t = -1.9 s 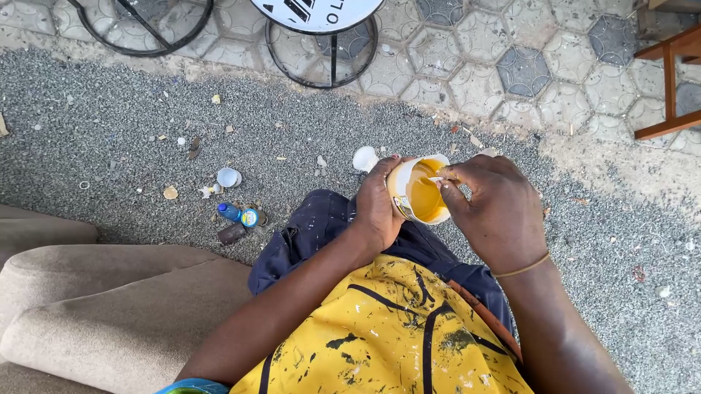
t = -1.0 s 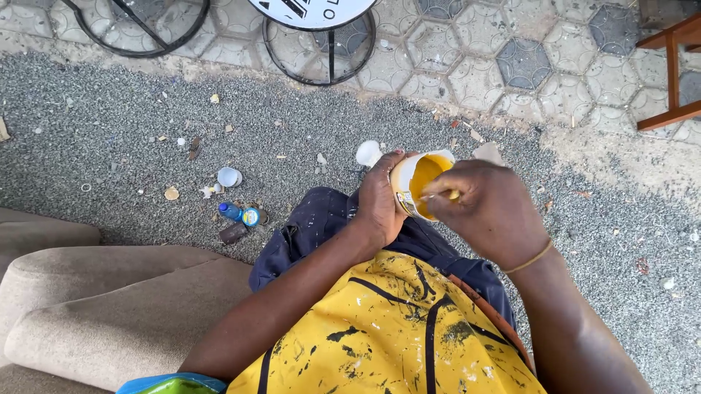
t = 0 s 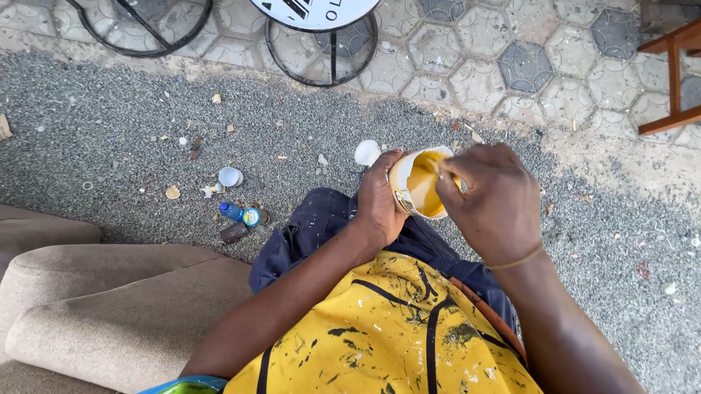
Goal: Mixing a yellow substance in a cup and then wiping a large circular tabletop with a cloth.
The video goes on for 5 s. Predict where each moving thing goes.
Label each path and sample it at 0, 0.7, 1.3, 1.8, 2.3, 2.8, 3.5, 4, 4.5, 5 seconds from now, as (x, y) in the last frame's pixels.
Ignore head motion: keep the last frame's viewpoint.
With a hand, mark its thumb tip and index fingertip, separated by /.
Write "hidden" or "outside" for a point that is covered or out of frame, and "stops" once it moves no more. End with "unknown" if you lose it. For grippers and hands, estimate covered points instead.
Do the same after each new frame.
small white stirring stick: (437, 169) (439, 167) (420, 159) (412, 197) (434, 170) (417, 161) (434, 166) (414, 172) (437, 178) (432, 177)
right hand: (447, 172)/(447, 168) (446, 171)/(448, 172) (434, 161)/(432, 160) (416, 195)/(413, 199) (443, 174)/(443, 177) (429, 165)/(426, 155) (444, 169)/(444, 168) (424, 170)/(421, 162) (455, 184)/(449, 183) (447, 181)/(440, 167)

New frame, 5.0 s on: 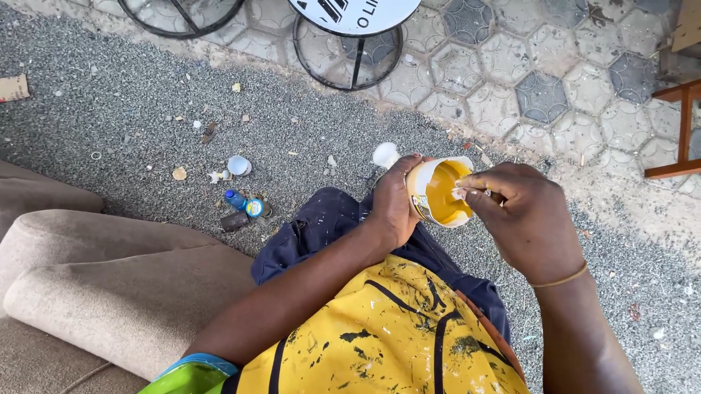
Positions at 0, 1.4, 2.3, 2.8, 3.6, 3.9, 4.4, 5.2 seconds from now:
small white stirring stick: (457, 194) (457, 206) (455, 207) (461, 205) (442, 207) (440, 210) (457, 209) (454, 197)
right hand: (471, 199)/(465, 185) (510, 207)/(508, 181) (507, 194)/(504, 193) (477, 212)/(470, 199) (449, 207)/(442, 205) (444, 212)/(438, 209) (467, 208)/(463, 209) (475, 205)/(459, 198)

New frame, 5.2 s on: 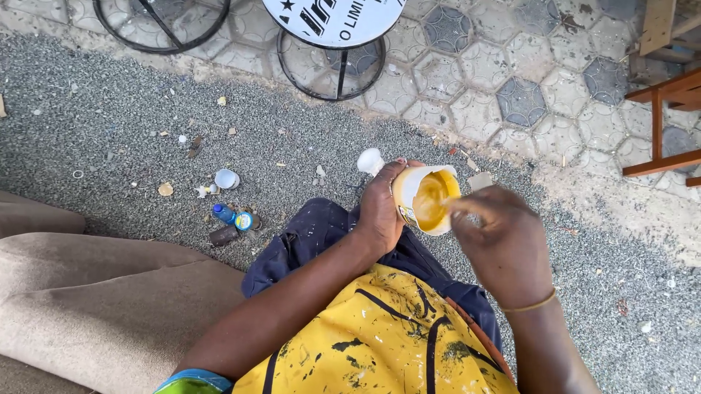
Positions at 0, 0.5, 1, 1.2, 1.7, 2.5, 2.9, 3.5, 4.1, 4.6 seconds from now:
white cup of yellow paint: (426, 199) (417, 197) (391, 187) (369, 178) (331, 145) (296, 172) stops
small white stirring stick: (444, 202) (433, 200) (409, 186) (383, 173) (334, 129) (297, 165) (303, 174) (297, 170) stops
white cloth wad: (370, 162) (362, 164) (335, 165) (317, 162) (284, 148) (266, 192) (256, 198) (267, 194) (249, 171) (251, 173)
blue plastic bottle: (225, 213) (225, 213) (225, 213) (225, 213) (225, 213) (225, 213) (225, 213) (255, 186) (284, 161) (285, 157)
blue bottle cap: (217, 208) (217, 208) (217, 208) (217, 208) (217, 208) (217, 208) (217, 208) (245, 182) (270, 158) (272, 153)
left hand: (397, 164)/(416, 165) (389, 163)/(407, 164) (358, 160)/(374, 159) (338, 158)/(351, 153) (296, 137)/(314, 130) (275, 189)/(282, 195) (261, 197)/(259, 204) (263, 198)/(261, 196) (251, 163)/(254, 155) (251, 167)/(257, 154)
right hand: (465, 210)/(449, 204) (448, 207)/(441, 198) (433, 190)/(435, 195) (387, 195)/(402, 151) (333, 173)/(332, 121) (302, 180)/(293, 160) (308, 185)/(299, 165) (304, 185)/(292, 170) (294, 167)/(282, 155) (296, 156)/(290, 143)

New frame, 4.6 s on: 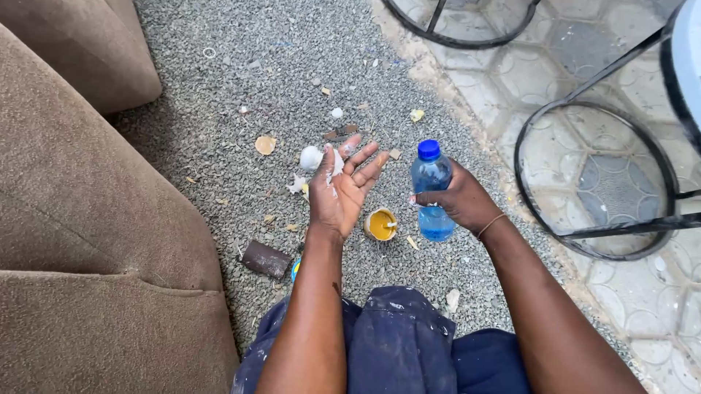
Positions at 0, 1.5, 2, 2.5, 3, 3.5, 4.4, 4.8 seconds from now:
white cloth wad: (314, 159) (296, 245) (314, 231) (348, 114) (374, 137) (374, 141) (399, 142) (385, 147)
blue plastic bottle: (433, 194) (356, 259) (361, 257) (366, 263) (411, 221) (414, 218) (424, 216) (422, 200)
blue bottle cap: (428, 149) (310, 247) (322, 241) (361, 209) (392, 184) (395, 183) (408, 182) (401, 177)
left hand: (324, 147)/(355, 138) (313, 257)/(317, 268) (333, 254)/(330, 267) (372, 127)/(388, 157) (368, 151)/(361, 129) (370, 132)/(364, 136) (408, 177)/(411, 149) (410, 168)/(402, 157)
right hand: (414, 201)/(424, 172) (374, 255)/(374, 212) (371, 253)/(371, 210) (381, 250)/(373, 232) (392, 220)/(403, 195) (392, 215)/(405, 189) (401, 217)/(414, 184) (402, 211)/(422, 177)

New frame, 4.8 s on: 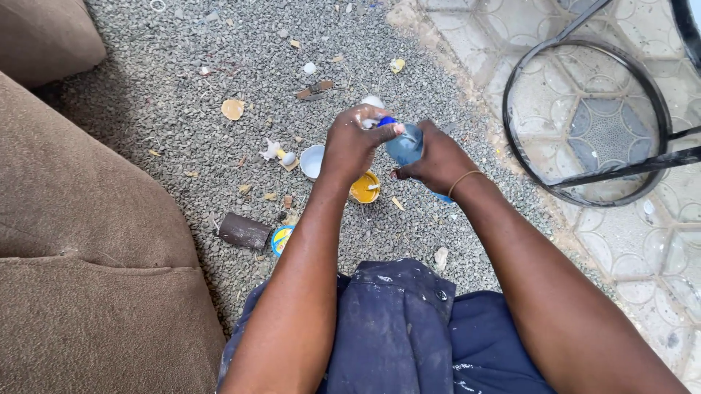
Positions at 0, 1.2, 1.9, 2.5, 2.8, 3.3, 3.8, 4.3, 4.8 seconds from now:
white cloth wad: (371, 106) (356, 122) (364, 117) (346, 118) (343, 124) (349, 133) (383, 96) (342, 112) (341, 119)
blue plastic bottle: (413, 155) (397, 160) (398, 163) (396, 161) (408, 171) (406, 185) (395, 175) (339, 211) (339, 212)
blue bottle cap: (387, 124) (375, 144) (372, 141) (359, 137) (359, 136) (365, 151) (397, 117) (362, 133) (361, 138)
left hand: (399, 128)/(390, 118) (382, 134)/(361, 144) (374, 154)/(376, 135) (365, 147)/(361, 135) (355, 154)/(366, 144) (361, 152)/(362, 150) (409, 125)/(404, 108) (370, 141)/(363, 128) (365, 145)/(359, 126)
right hand: (393, 178)/(413, 140) (392, 184)/(395, 143) (393, 185)/(396, 148) (395, 186)/(394, 147) (408, 194)/(404, 154) (409, 206)/(406, 173) (382, 195)/(389, 159) (400, 179)/(400, 177) (386, 192)/(391, 181)

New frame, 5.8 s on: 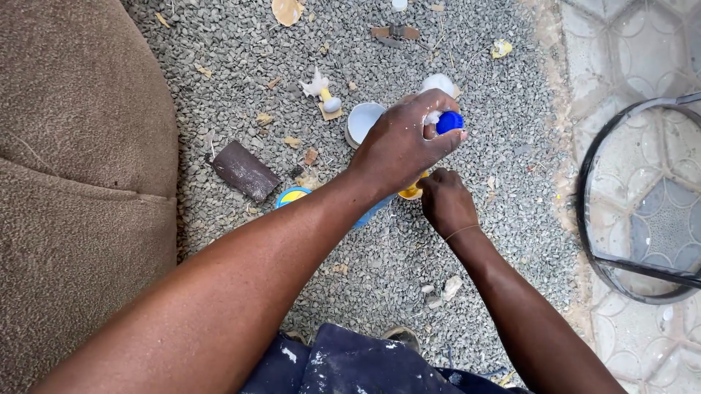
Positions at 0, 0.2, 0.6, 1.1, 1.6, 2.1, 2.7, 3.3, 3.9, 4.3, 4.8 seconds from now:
white cloth wad: (438, 88) (438, 87) (445, 90) (447, 91) (450, 90) (450, 91) (451, 90) (469, 72) (412, 97) (408, 111) (406, 112)
blue plastic bottle: (378, 204) (379, 203) (384, 203) (384, 205) (386, 204) (385, 204) (386, 202) (413, 200) (458, 186) (452, 190) (451, 192)
blue bottle cap: (449, 123) (450, 123) (456, 124) (458, 127) (460, 125) (461, 126) (460, 125) (484, 107) (421, 131) (413, 141) (411, 140)
left hand: (457, 136)/(453, 107) (457, 136)/(454, 108) (463, 138)/(459, 107) (466, 139)/(461, 111) (469, 139)/(463, 111) (470, 139)/(464, 110) (469, 139)/(465, 110) (497, 120)/(487, 94) (422, 145)/(428, 116) (415, 153)/(417, 131) (412, 152)/(413, 131)
right hand: (427, 194)/(421, 191) (424, 202)/(418, 198) (420, 201)/(418, 195) (419, 195)/(416, 195) (418, 200)/(415, 198) (416, 201)/(413, 198) (415, 200)/(412, 187) (410, 210)/(417, 137) (439, 209)/(455, 172) (434, 208)/(449, 175) (434, 207)/(448, 175)

